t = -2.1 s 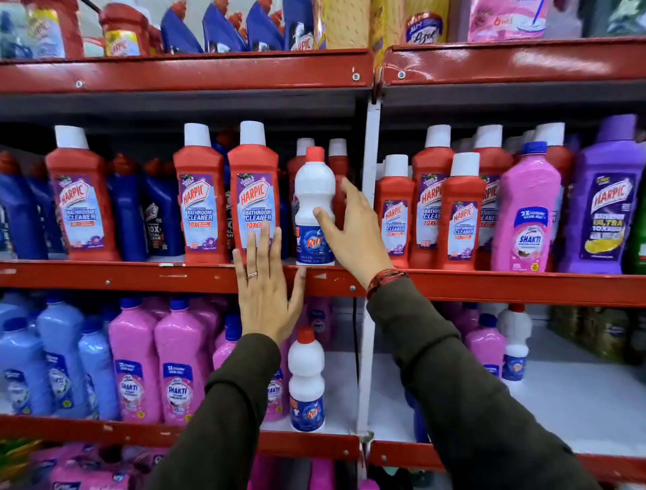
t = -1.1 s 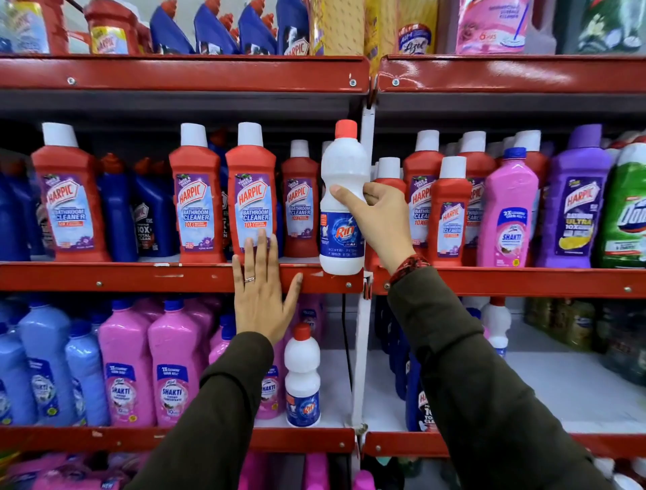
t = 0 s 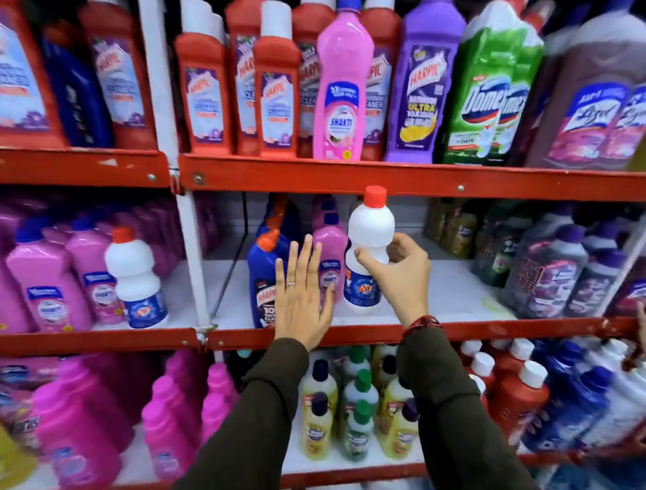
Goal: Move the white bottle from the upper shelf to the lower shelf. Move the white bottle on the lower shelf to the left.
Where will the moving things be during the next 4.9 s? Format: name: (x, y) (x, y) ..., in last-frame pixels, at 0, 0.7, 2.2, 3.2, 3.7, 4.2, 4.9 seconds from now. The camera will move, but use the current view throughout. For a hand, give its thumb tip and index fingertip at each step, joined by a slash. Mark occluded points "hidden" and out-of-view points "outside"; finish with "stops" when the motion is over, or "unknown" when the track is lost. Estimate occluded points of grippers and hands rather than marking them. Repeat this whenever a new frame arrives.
white Rin bottle with red cap: (368, 248) (383, 259) (377, 256) stops
white Rin bottle with red cap: (135, 279) (135, 279) (135, 279) (136, 277) (142, 276) (228, 302) (383, 269)
left hand: (328, 282)/(313, 243) (347, 314)/(334, 293) (260, 341)/(258, 316) (148, 343)/(125, 325) (148, 350)/(119, 321) (204, 355)/(187, 323) (276, 340)/(244, 333)
right hand: (359, 253)/(374, 240) (378, 261)/(390, 252) (308, 305)/(319, 280) (119, 286)/(146, 270) (128, 281)/(161, 262) (216, 306)/(246, 288) (372, 274)/(390, 261)

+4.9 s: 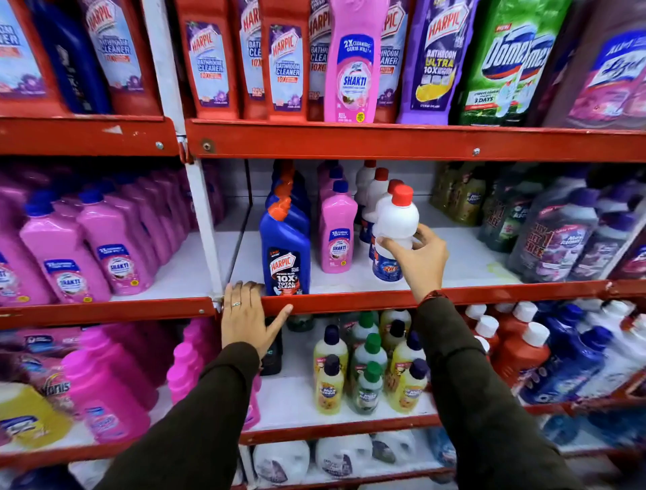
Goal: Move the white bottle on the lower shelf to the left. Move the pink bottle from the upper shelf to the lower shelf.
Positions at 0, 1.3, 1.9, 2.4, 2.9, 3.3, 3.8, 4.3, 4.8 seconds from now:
pink Shakti bottle with blue cap: (353, 53) (353, 53) (356, 42) (359, 18) (378, 59) (356, 177) (350, 238) (344, 243) (345, 244)
left hand: (288, 305)/(256, 300) (303, 237)/(283, 197) (296, 154)/(269, 100) (297, 155)/(268, 102) (289, 183)/(252, 130) (283, 252)/(245, 212) (297, 290)/(259, 265) (295, 290)/(260, 271) (252, 261)/(257, 248)
right hand: (382, 239)/(400, 226) (384, 193)/(409, 159) (339, 74)/(370, 58) (354, 36)/(377, 24) (376, 85)/(391, 69) (357, 204)/(369, 182) (350, 258)/(361, 239) (345, 263)/(354, 246) (360, 263)/(358, 253)

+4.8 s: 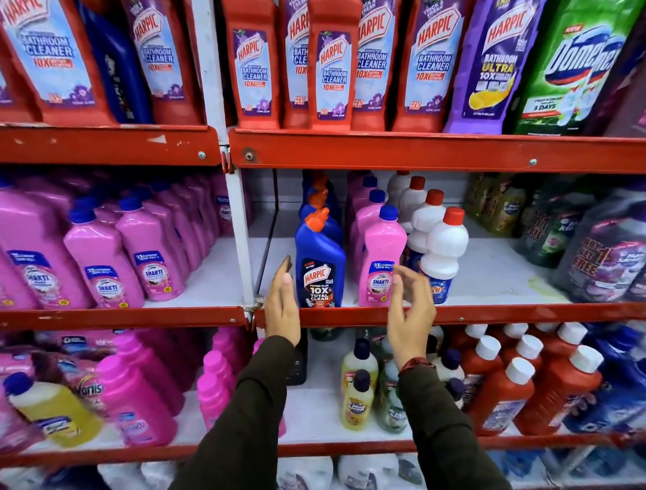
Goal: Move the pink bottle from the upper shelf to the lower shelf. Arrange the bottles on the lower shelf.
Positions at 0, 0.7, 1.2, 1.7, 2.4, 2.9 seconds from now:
left hand: (286, 273)/(289, 258) (290, 272)/(292, 254) (357, 291)/(359, 268) (366, 267)/(368, 251) (411, 281)/(414, 263) (430, 269)/(424, 265)
right hand: (398, 279)/(395, 267) (347, 276)/(341, 265) (411, 273)/(406, 257) (419, 269)/(399, 258) (479, 279)/(460, 267) (477, 271)/(445, 267)

